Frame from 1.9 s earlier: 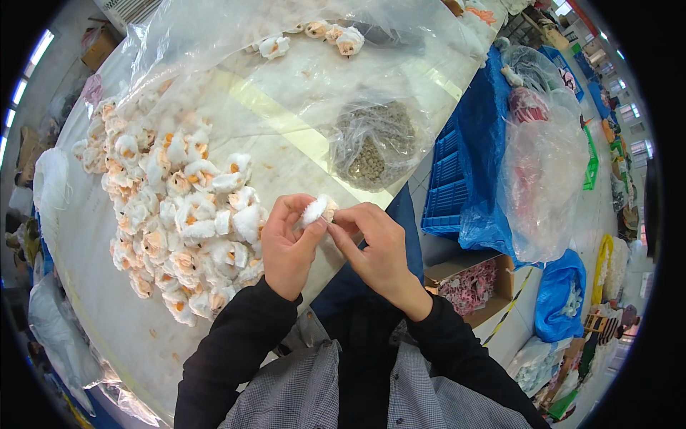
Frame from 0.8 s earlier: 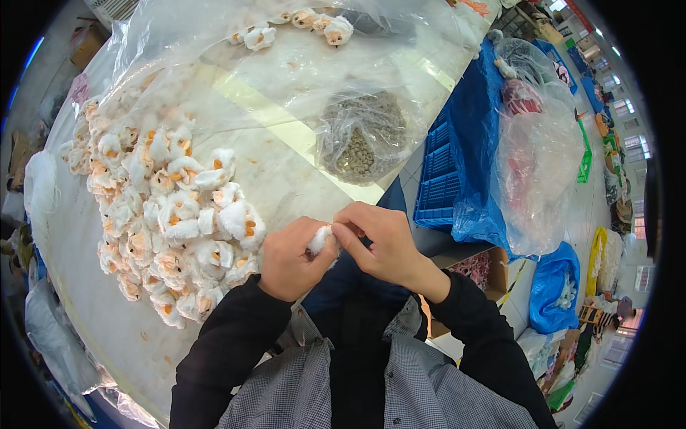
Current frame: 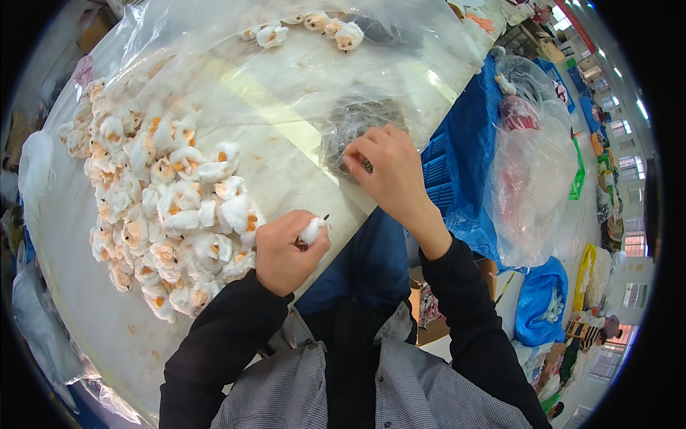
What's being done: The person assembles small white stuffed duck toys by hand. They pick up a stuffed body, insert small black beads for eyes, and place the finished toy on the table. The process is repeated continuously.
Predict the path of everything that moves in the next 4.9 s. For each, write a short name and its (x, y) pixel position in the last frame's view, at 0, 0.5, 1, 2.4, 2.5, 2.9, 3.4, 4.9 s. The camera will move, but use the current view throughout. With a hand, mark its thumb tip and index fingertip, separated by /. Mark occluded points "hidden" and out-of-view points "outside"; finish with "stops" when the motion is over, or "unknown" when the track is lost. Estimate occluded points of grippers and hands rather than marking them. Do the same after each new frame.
small white plush duck toy: (312, 231) (312, 230) (311, 231) (322, 240) (323, 243) (312, 232) (316, 236) (305, 230)
left hand: (323, 232)/(318, 230) (322, 229)/(317, 229) (322, 229)/(321, 229) (334, 241)/(328, 235) (335, 241)/(328, 235) (323, 231)/(321, 225) (326, 235)/(322, 228) (316, 227)/(313, 231)
right hand: (350, 160)/(352, 153) (351, 166)/(353, 161) (334, 217)/(324, 214) (335, 238)/(334, 226) (337, 237)/(340, 226) (357, 167)/(365, 163) (348, 197)/(343, 187) (360, 240)/(360, 233)

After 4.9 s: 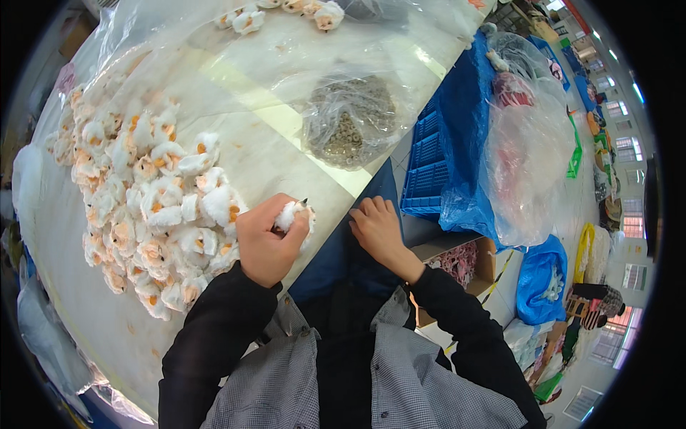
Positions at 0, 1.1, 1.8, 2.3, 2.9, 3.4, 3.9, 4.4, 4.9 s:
small white plush duck toy: (293, 217) (313, 231) (316, 233) (297, 203) (293, 207) (298, 227) (314, 240) (297, 229) (297, 219)
left hand: (304, 212)/(301, 217) (324, 235)/(323, 222) (323, 242)/(319, 226) (304, 215)/(299, 194) (304, 212)/(297, 200) (321, 208)/(308, 189) (323, 238)/(324, 229) (303, 220)/(303, 213) (303, 211)/(306, 202)
right hand: (354, 223)/(353, 215) (332, 216)/(327, 214) (328, 228)/(336, 223) (325, 205)/(330, 199) (316, 221)/(322, 212) (323, 233)/(325, 225) (334, 230)/(332, 224) (358, 133)/(361, 129) (352, 137)/(356, 132)

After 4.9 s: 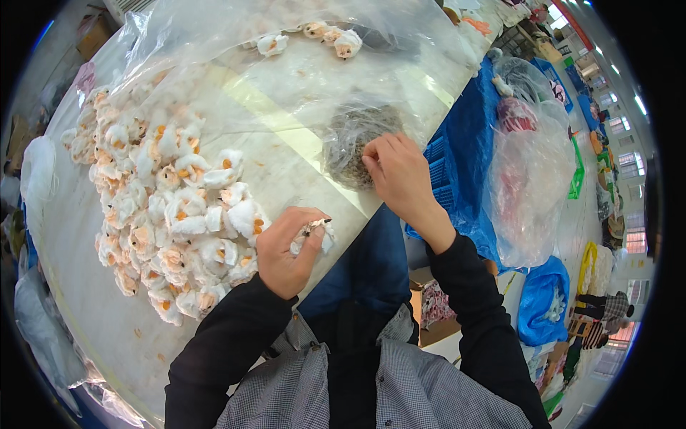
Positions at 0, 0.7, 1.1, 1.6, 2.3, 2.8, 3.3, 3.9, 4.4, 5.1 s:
right hand: (365, 162)/(370, 157) (365, 158)/(368, 155) (363, 170)/(365, 168) (335, 217)/(336, 212) (341, 222)/(334, 216) (342, 222)/(336, 219) (339, 229)/(340, 219) (339, 227)/(339, 220) (342, 229)/(339, 222) (342, 232)/(342, 224)

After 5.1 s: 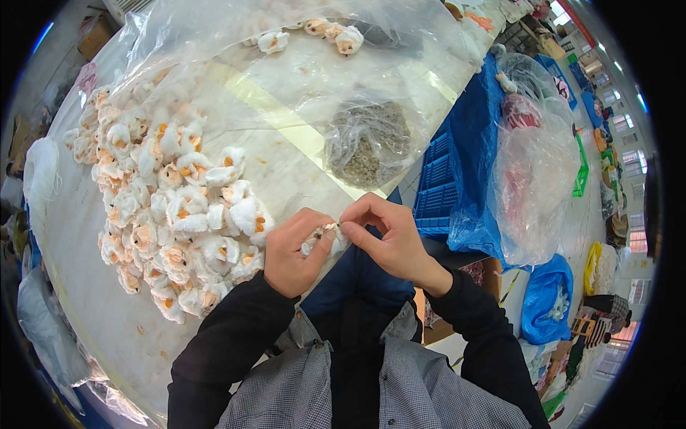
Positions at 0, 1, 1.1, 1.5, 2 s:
small white plush duck toy: (325, 238) (325, 240) (323, 239) (325, 230) (301, 218)
left hand: (330, 235)/(331, 227) (330, 237)/(332, 227) (329, 236)/(331, 226) (330, 226)/(331, 217) (309, 220)/(300, 193)
right hand: (345, 229)/(345, 222) (338, 235)/(343, 229) (339, 232)/(342, 227) (338, 225)/(339, 217) (337, 196)/(340, 191)

